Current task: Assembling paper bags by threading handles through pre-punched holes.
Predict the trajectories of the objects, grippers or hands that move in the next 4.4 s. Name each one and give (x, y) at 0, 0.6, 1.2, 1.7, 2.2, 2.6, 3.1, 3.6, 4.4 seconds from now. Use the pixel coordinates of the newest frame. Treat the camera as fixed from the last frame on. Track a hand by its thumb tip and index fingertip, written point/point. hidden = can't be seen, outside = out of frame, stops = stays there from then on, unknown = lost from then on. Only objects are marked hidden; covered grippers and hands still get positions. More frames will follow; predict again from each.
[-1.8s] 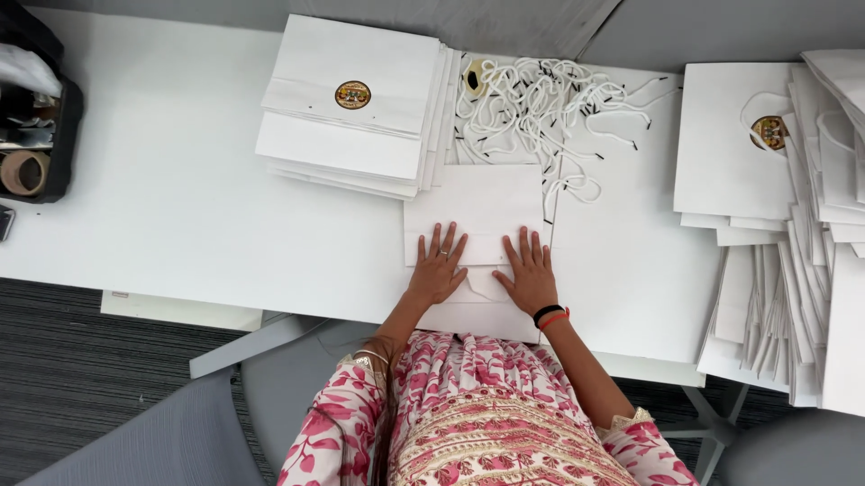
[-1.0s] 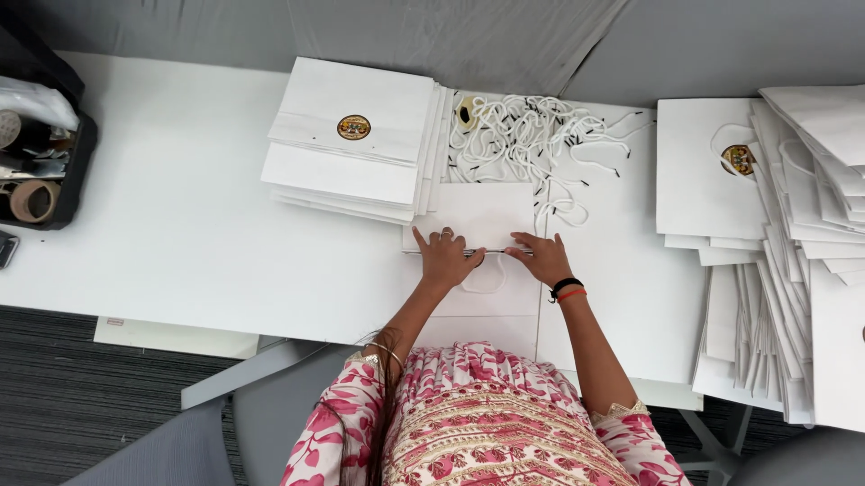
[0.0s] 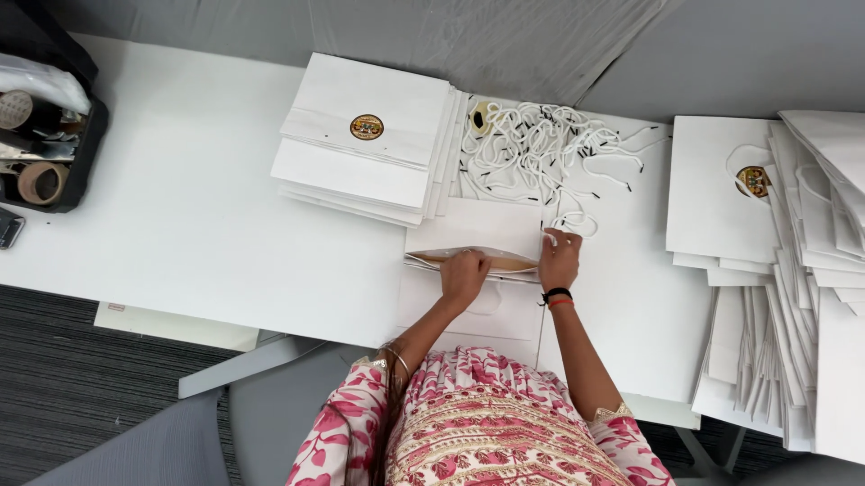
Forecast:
white cord handle with black tips: (553, 229) (554, 233) (524, 232) (520, 236) (521, 238) (532, 242) (544, 244) (497, 246) (509, 247)
left hand: (490, 261)/(483, 267) (483, 274)/(488, 265) (494, 280)/(493, 270) (503, 273)/(496, 274) (499, 275)/(494, 276) (492, 274)/(488, 274) (456, 263)/(439, 263) (457, 270)/(445, 260) (458, 273)/(446, 262)
right hand: (544, 237)/(544, 233) (549, 253)/(549, 243) (503, 257)/(499, 254) (507, 258)/(506, 264) (501, 266)/(499, 270) (528, 253)/(520, 251) (532, 250)/(523, 253) (507, 248)/(499, 248) (469, 255)/(469, 254)

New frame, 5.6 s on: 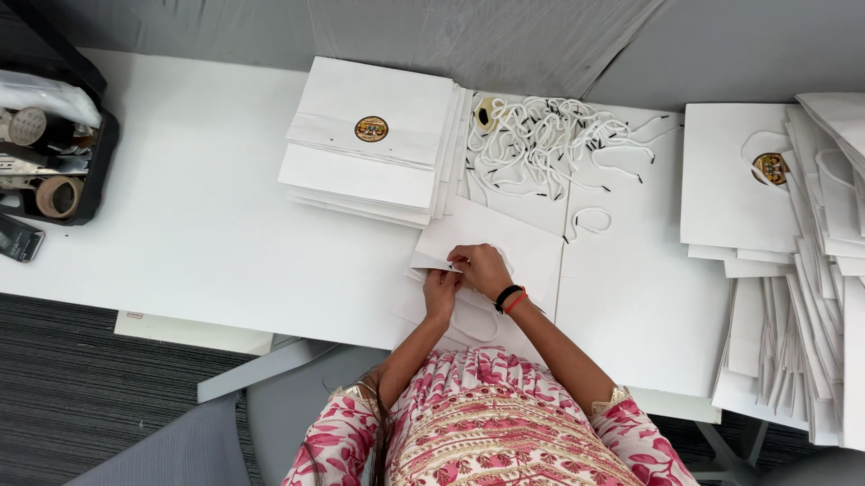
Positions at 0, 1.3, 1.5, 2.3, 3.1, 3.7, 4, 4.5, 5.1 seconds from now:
white paper bag with round logo: (480, 281) (479, 282) (478, 282) (485, 281) (502, 288) (650, 290) (681, 314) (817, 401) (834, 371)
white cord handle with black tips: (500, 257) (485, 260) (481, 259) (501, 250) (522, 234) (739, 248) (785, 284) outside outside
left hand: (453, 268)/(458, 267) (446, 258)/(452, 263) (444, 258)/(449, 262) (453, 254)/(429, 230) (435, 261)/(433, 277) (446, 260)/(458, 272) (447, 263)/(456, 271) (458, 269)/(464, 276) (467, 273)/(473, 279)
right hand: (455, 263)/(452, 259) (467, 261)/(462, 258) (471, 260)/(474, 260) (554, 284)/(558, 286) (577, 281)/(582, 278) (751, 348)/(742, 334) (770, 387)/(768, 368) outside outside

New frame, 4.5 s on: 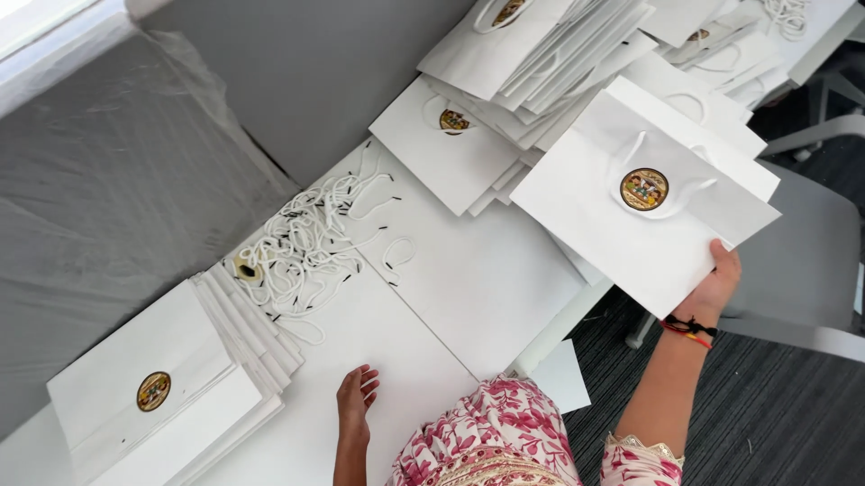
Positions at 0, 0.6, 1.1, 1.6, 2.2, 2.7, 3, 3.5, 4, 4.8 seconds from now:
white paper bag with round logo: (646, 196) (626, 168) stops
white paper bag with round logo: (154, 394) (154, 394) (154, 394) (154, 394) (147, 393) (142, 395) (136, 401) (169, 392) (327, 362) (353, 340)
white cord handle with black tips: (687, 103) (705, 93) hidden hidden hidden hidden hidden hidden hidden hidden
white cord handle with black tips: hidden hidden (333, 287) (338, 301) (350, 304) (349, 302) (348, 302) (371, 306) (431, 290) (376, 324)
left hand: (356, 370)/(369, 367) (362, 367)/(374, 363) (314, 364)/(323, 360) (222, 380)/(194, 372) (213, 358)/(182, 387) (216, 330)/(186, 381) (212, 325)/(172, 376) (225, 363)/(207, 377) (347, 377)/(339, 371) (366, 362)/(364, 359)
right hand: (719, 243)/(713, 224) (713, 203)/(758, 196) (361, 322)/(340, 308) (355, 301)/(351, 305) (367, 304)/(364, 307) (368, 305)/(365, 307) (368, 304)/(365, 305) (387, 292)/(385, 294) (442, 268)/(437, 271) (410, 305)/(402, 305)

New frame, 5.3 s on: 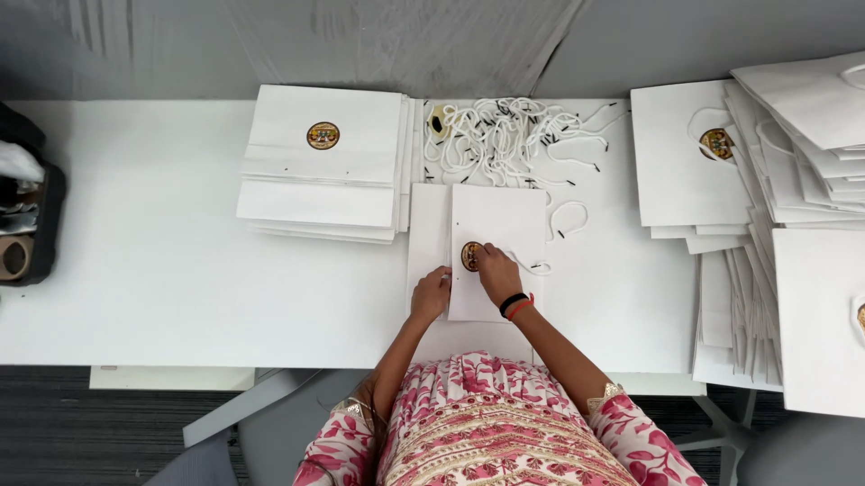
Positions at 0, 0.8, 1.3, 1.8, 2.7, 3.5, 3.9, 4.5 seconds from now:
white paper bag with round logo: (477, 254) (479, 252) (477, 254) (472, 256) (501, 249) stops
white cord handle with black tips: (516, 262) (514, 277) (513, 281) (492, 277) (512, 255) (512, 263) (499, 257) (498, 255)
left hand: (446, 280)/(451, 274) (453, 278)/(457, 272) (453, 280)/(458, 276) (442, 275)/(444, 276) (470, 254)/(463, 241) (474, 248)/(472, 229) (478, 234)/(484, 229) (480, 228)/(486, 224)
right hand: (484, 262)/(481, 259) (467, 282)/(467, 277) (462, 279)/(464, 272) (492, 278)/(495, 277) (536, 244)/(527, 243) (512, 259)/(517, 245) (496, 231)/(498, 234) (494, 229)/(500, 226)

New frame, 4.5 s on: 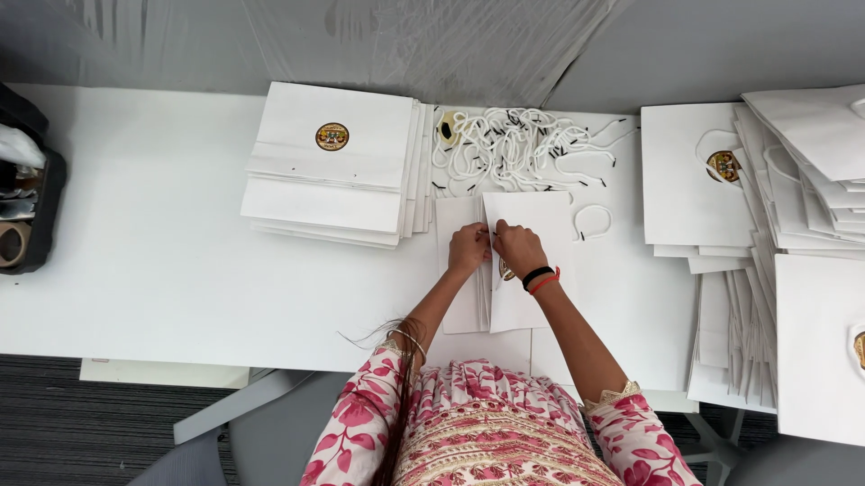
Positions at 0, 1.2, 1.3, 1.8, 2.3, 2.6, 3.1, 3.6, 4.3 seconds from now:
white paper bag with round logo: (506, 262) (503, 261) (502, 264) (500, 268) (497, 274) (494, 272) (495, 273) (495, 274) (485, 295)
white cord handle with black tips: (501, 263) (499, 263) (497, 265) (495, 269) (492, 270) (483, 264) hidden hidden (504, 254)
left hand: (485, 235)/(491, 232) (487, 238)/(484, 235) (485, 240)/(481, 237) (481, 243)/(479, 241) (472, 247)/(476, 249) (468, 247)/(468, 250) (465, 251)/(471, 256) (492, 288)/(500, 281) (500, 268)/(491, 274)
right hand: (499, 237)/(505, 235) (498, 235)/(492, 228) (498, 234)/(489, 228) (490, 239)/(489, 236) (480, 252)/(480, 243) (476, 270)/(482, 254) (485, 272)/(484, 254) (506, 276)/(491, 261) (511, 286)/(514, 262)

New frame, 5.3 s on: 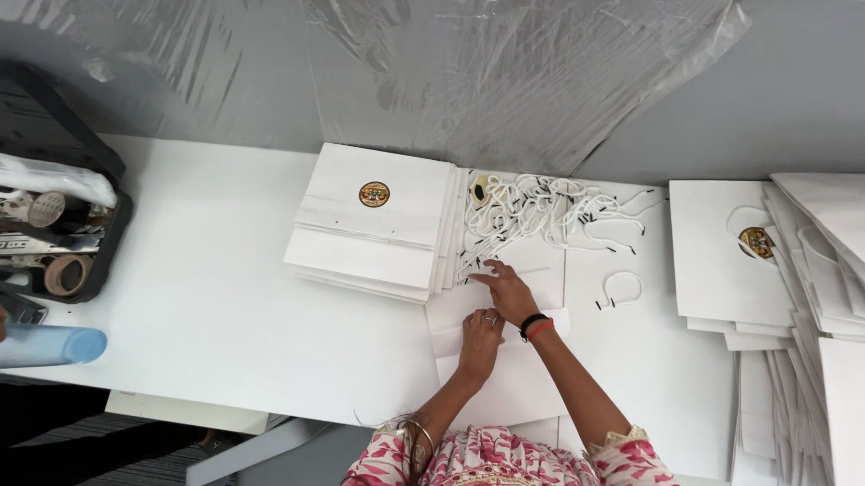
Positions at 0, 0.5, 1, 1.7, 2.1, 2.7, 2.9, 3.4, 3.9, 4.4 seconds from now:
white paper bag with round logo: (497, 351) (501, 353) (506, 358) (497, 346) (498, 344) (498, 343) (498, 344) (498, 337) (500, 326) (499, 323)
white cord handle with black tips: hidden hidden (522, 314) (509, 301) (510, 302) (509, 302) (507, 304) (506, 301) (490, 295) (489, 289)
white cord handle with black tips: (514, 271) (515, 279) (597, 317) (558, 337) (555, 336) (555, 338) (547, 322) (562, 318) (560, 289) (585, 322)
left hand: (500, 339)/(501, 316) (503, 338)/(508, 316) (512, 336)/(512, 324) (495, 326)/(512, 311) (505, 330)/(523, 321) (526, 325)/(523, 328) (521, 320)/(518, 321) (511, 339)/(517, 324) (501, 345)/(521, 318) (492, 327)/(495, 332)
right hand: (494, 289)/(473, 276) (496, 281)/(503, 282) (655, 319)/(662, 330) (535, 337)/(536, 332) (532, 333)/(533, 328) (530, 334)/(535, 330) (536, 339)/(535, 330) (528, 323)/(536, 320) (549, 307)/(543, 305) (583, 324)/(567, 325)

